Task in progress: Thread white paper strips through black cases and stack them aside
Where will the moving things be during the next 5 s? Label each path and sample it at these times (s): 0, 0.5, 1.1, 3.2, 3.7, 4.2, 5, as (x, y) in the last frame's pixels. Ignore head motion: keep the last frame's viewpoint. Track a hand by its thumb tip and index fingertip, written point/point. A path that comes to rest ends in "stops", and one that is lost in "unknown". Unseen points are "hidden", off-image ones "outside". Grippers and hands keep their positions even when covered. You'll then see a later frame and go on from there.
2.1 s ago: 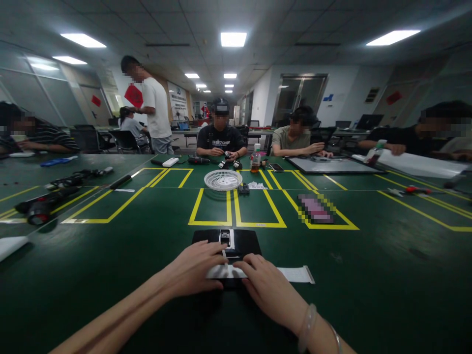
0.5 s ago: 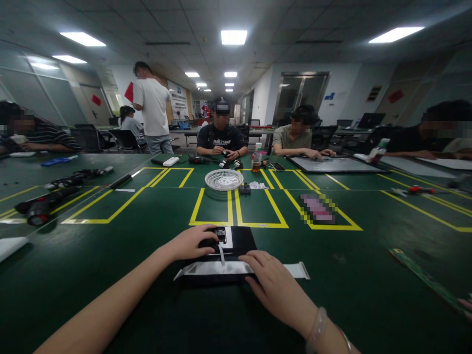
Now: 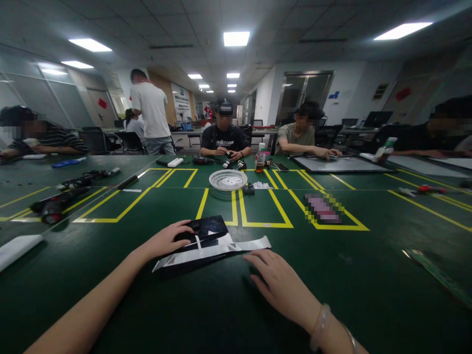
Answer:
black glossy case: (198, 244) (196, 245) (163, 238) (77, 242) (77, 242) (75, 241) (171, 227)
white flat strip with tab: (214, 251) (213, 251) (181, 237) (137, 230) (229, 268) (239, 268) (250, 250)
left hand: (190, 242)/(193, 235) (189, 242)/(193, 235) (159, 234)/(160, 227) (139, 237)/(143, 236) (199, 267)/(215, 261) (116, 231)/(95, 232) (173, 246)/(178, 231)
right hand: (258, 276)/(244, 259) (252, 277)/(240, 261) (256, 274)/(245, 256) (257, 282)/(243, 260) (254, 283)/(239, 257) (254, 276)/(245, 265) (261, 253)/(261, 248)

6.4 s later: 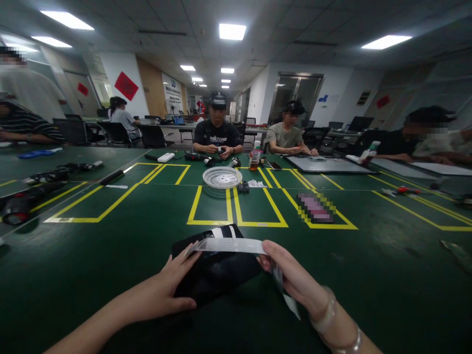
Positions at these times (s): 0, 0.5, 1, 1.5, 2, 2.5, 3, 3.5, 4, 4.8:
black glossy case: (218, 264) (229, 271) (224, 268) stops
white flat strip with tab: (249, 246) (256, 258) (245, 274) (239, 274) (231, 276) (242, 276) stops
left hand: (190, 303)/(200, 250) (201, 298)/(209, 252) (192, 272)/(183, 283) (181, 278)/(185, 278) (170, 277)/(174, 280) (183, 275)/(187, 276) (187, 278)/(191, 277) (192, 266)/(188, 270) (183, 258)/(194, 256) (201, 269)/(205, 242)
right hand: (264, 242)/(264, 255) (271, 253)/(275, 269) (259, 280)/(243, 264) (254, 279)/(238, 273) (250, 283)/(228, 273) (258, 281)/(240, 276) (240, 295)/(223, 275) (237, 297)/(223, 277) (238, 298)/(224, 282) (245, 283)/(231, 261)

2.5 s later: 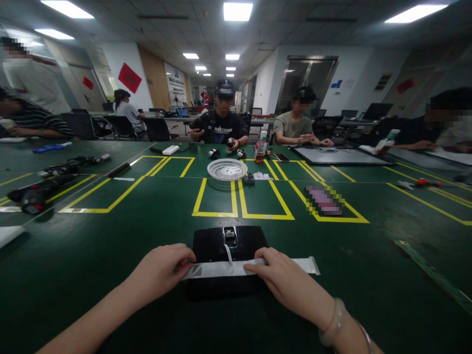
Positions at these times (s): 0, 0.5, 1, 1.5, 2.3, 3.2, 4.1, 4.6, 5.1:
left hand: (189, 264)/(193, 266) (193, 267)/(197, 267) (197, 257)/(194, 260) (189, 248)/(200, 247) (207, 259)/(210, 233) (211, 248)/(214, 225) (208, 249)/(214, 226) stops
right hand: (264, 273)/(245, 267) (245, 286)/(229, 265) (242, 287)/(228, 268) (243, 288)/(229, 272) (250, 274)/(237, 252) (307, 230)/(300, 220) (268, 262)/(254, 259) (256, 272)/(242, 259) (239, 290)/(225, 269)

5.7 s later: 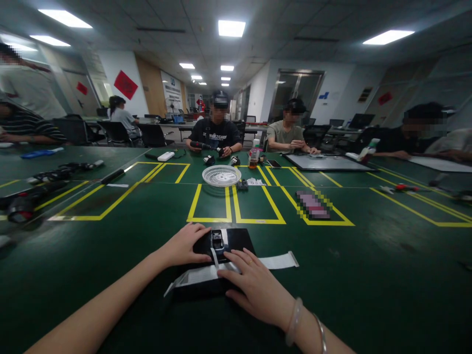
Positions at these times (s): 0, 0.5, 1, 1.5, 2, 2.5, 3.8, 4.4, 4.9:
black glossy case: (217, 261) (218, 260) (218, 261) (217, 260) (217, 260) (217, 261) (188, 242) (168, 231) (82, 233)
white flat strip with tab: (234, 268) (235, 267) (234, 267) (232, 266) (232, 266) (233, 267) (204, 242) (183, 225) (100, 221)
left hand: (210, 259)/(213, 229) (211, 259)/(212, 229) (211, 271)/(212, 228) (210, 270)/(212, 229) (210, 270)/(212, 228) (213, 256)/(216, 231) (194, 234)/(189, 217) (171, 222)/(162, 210) (83, 223)/(49, 236)
right hand: (229, 294)/(217, 273) (276, 242)/(271, 237) (286, 251)/(288, 247) (263, 302)/(246, 270) (266, 276)/(249, 268) (259, 257)/(250, 252) (263, 252)/(255, 246) stops

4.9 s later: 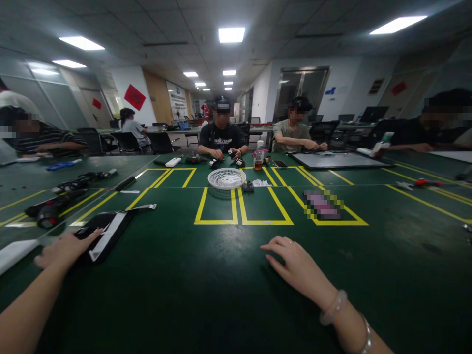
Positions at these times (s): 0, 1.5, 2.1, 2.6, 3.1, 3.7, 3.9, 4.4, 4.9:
black glossy case: (100, 237) (73, 247) (73, 247) hidden hidden (231, 251) (241, 257) (236, 255) (235, 255)
white flat strip with tab: (115, 225) (173, 223) (251, 274) (256, 284) (257, 271) (260, 267) (260, 268) (253, 268) (252, 268)
left hand: (100, 228)/(71, 240) (170, 232)/(171, 228) (183, 249)/(188, 245) unknown
right hand: (269, 255)/(261, 249) (268, 258)/(254, 246) (256, 280)/(239, 266) (254, 291)/(246, 265) (269, 271)/(247, 259) (261, 277)/(248, 263) (258, 278)/(245, 267) (248, 274)/(237, 268) (248, 276)/(238, 264)

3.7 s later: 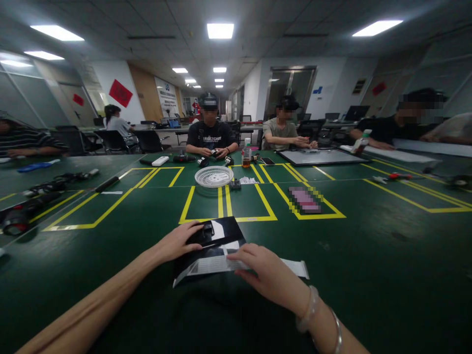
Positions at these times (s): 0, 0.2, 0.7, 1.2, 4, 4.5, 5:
black glossy case: (210, 249) (218, 254) (212, 253) (212, 252) hidden (16, 261) (16, 261)
white flat strip with tab: (239, 263) (240, 263) (234, 264) (233, 264) hidden hidden (125, 225)
left hand: (200, 246)/(204, 226) (208, 252)/(214, 232) (214, 256)/(211, 245) (209, 238)/(205, 226) unknown
right hand: (240, 272)/(228, 259) (237, 273)/(225, 264) (229, 270)/(219, 265) (228, 272)/(219, 261) (245, 256)/(232, 238) (242, 260)/(229, 240) (243, 260)/(229, 242)

